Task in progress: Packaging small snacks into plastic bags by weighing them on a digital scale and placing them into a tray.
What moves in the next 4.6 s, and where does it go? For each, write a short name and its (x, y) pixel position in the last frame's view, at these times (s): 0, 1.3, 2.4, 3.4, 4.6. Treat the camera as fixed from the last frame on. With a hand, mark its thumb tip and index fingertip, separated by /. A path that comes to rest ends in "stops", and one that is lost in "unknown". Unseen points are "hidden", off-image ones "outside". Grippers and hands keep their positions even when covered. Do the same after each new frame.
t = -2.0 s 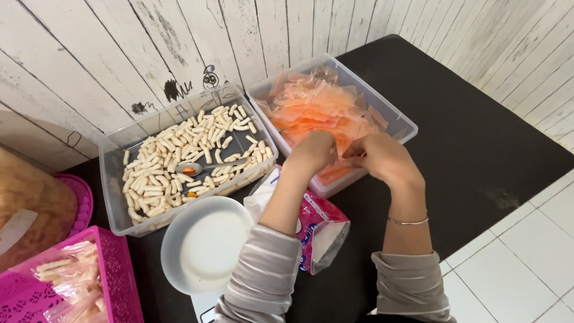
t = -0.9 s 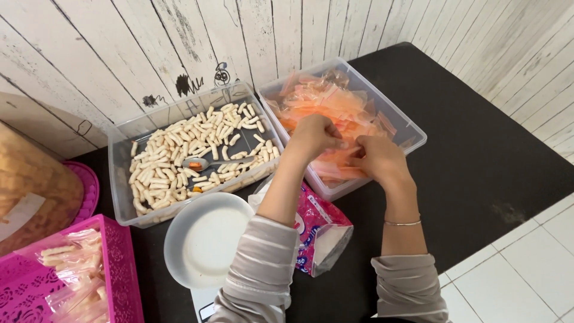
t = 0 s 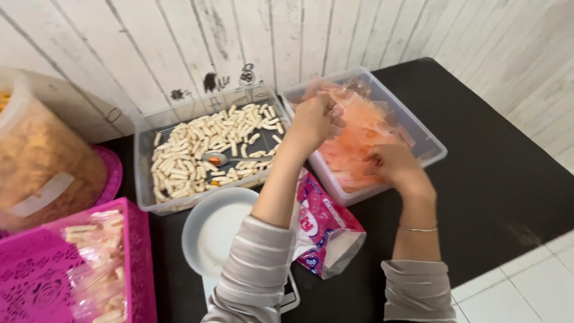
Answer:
small clear zip bag: (335, 122) (226, 159) (211, 168) (203, 160) (202, 164)
left hand: (336, 112)/(339, 111) (198, 171)/(202, 159) (205, 159)/(206, 161) (200, 163)/(191, 156) (215, 177)/(207, 147)
right hand: (372, 165)/(368, 159) (253, 147)/(254, 141) (220, 159)/(217, 152) (216, 163)/(210, 161) (213, 171)/(204, 168)

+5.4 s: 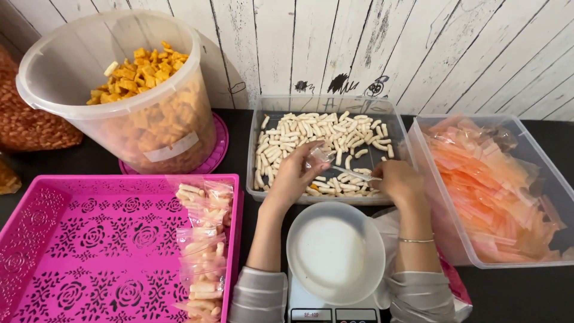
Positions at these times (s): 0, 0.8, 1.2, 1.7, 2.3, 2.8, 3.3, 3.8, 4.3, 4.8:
metal spoon: (353, 174) (364, 167) (368, 165) (378, 151) (366, 142) (389, 155) (356, 172) (357, 167) (371, 146) (366, 141)
left hand: (331, 168)/(324, 143) (329, 175)/(322, 149) (326, 173)/(319, 151) (330, 180)/(325, 154) (334, 175)/(321, 150) (342, 180)/(321, 151) (337, 173)/(324, 151) (328, 165)/(317, 146) (335, 179)/(326, 146) (329, 173)/(315, 146)
right hand: (369, 183)/(373, 177) (379, 151)/(376, 149) (390, 150)/(389, 146) (415, 139)/(416, 134) (405, 133)/(404, 125) (416, 136)/(415, 134) (378, 151)/(374, 150) (384, 149)/(381, 146) (409, 135)/(410, 128) (410, 131)/(411, 123)

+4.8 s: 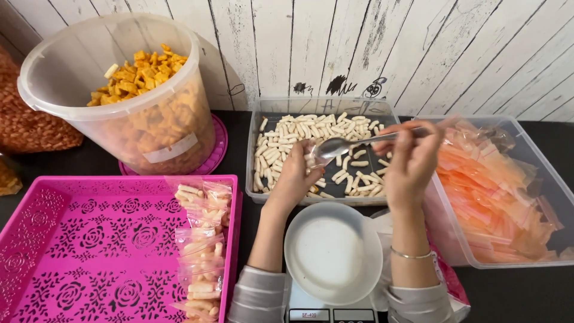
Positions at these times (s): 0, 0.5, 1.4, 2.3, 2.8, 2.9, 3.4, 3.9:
small clear zip bag: (314, 159) (311, 157) (315, 160) (305, 163) (301, 160) (302, 161) (314, 166) (315, 165)
metal spoon: (363, 141) (348, 163) (375, 148) (371, 156) (351, 173) (354, 173) (377, 148) (347, 146)
left hand: (327, 174)/(314, 146) (330, 167)/(308, 149) (332, 174)/(313, 149) (307, 149)/(308, 130) (312, 158)/(298, 136) (315, 160)/(299, 138) (331, 179)/(316, 150) (327, 177)/(313, 149)
right hand: (407, 131)/(408, 123) (378, 145)/(377, 141) (418, 140)/(425, 134) (405, 138)/(406, 131) (377, 152)/(377, 147) (383, 153)/(382, 148) (423, 135)/(428, 129) (379, 137)/(380, 133)

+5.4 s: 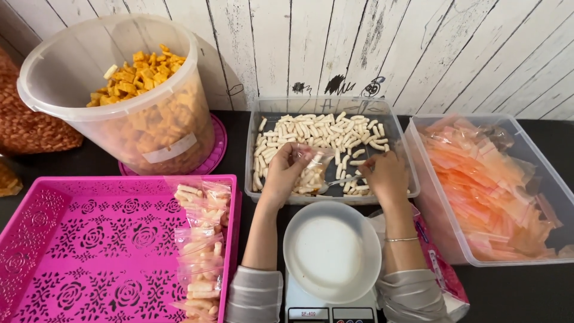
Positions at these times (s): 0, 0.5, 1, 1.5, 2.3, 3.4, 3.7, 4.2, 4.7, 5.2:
small clear zip bag: (312, 170) (323, 178) (328, 196) (330, 241) (331, 272) (337, 292) (335, 292) (338, 278) (342, 288) (344, 290)
left hand: (313, 159)/(311, 152) (323, 164)/(321, 156) (328, 179)/(328, 171) (327, 227)/(327, 214) (329, 256)/(328, 245) (336, 273)/(337, 259) (333, 271)/(334, 257) (337, 264)/(339, 251) (340, 268)/(341, 256) (344, 271)/(346, 258)
right hand: (360, 168)/(366, 168) (335, 161)/(336, 156) (341, 183)/(342, 167) (342, 224)/(346, 206) (359, 271)/(370, 244) (344, 297)/(343, 301) outside/(339, 315) (366, 280)/(376, 256) (346, 313)/(340, 309) (349, 303)/(350, 303)

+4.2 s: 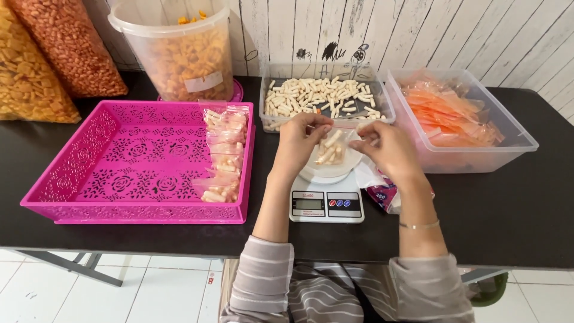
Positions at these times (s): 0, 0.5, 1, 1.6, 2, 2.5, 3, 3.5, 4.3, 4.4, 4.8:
left hand: (330, 129)/(331, 121) (332, 130)/(333, 123) (335, 130)/(336, 123) (331, 129)/(332, 122) (332, 132)/(332, 125) (335, 132)/(336, 126) (328, 128)/(330, 121) (329, 125)/(330, 119) (313, 125)/(314, 116) stops
right hand: (351, 147)/(359, 134) (339, 205)/(335, 206) (342, 198)/(342, 201) (349, 180)/(345, 178) (341, 198)/(339, 201) (340, 210)/(338, 209) (349, 180)/(344, 181) (344, 132)/(343, 128) (350, 129)/(351, 119) (349, 129)/(349, 121) (350, 130)/(347, 122)

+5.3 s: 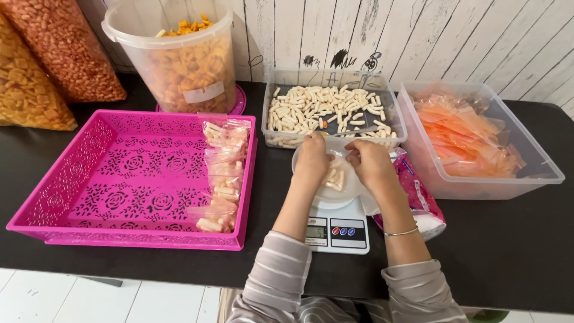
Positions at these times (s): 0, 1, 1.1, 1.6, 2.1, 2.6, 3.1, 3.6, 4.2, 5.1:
small clear zip bag: (335, 173) (341, 147) (341, 149) (334, 151) (252, 139) (194, 131) (200, 130) (208, 128) (215, 139) (220, 142)
left hand: (332, 158)/(318, 144) (340, 138)/(340, 132) (339, 137)/(338, 132) (327, 136)/(324, 129) (252, 123)/(250, 116) (198, 114)/(198, 111) (205, 117)/(205, 114) (208, 112)/(209, 109) (209, 128)/(211, 124) (212, 135)/(211, 133)
right hand: (351, 159)/(347, 150) (349, 140)/(351, 132) (354, 140)/(355, 132) (349, 139)/(354, 135) (268, 120)/(268, 112) (199, 116)/(200, 111) (204, 118)/(205, 114) (214, 109)/(212, 107) (226, 133)/(223, 128) (230, 132)/(231, 133)

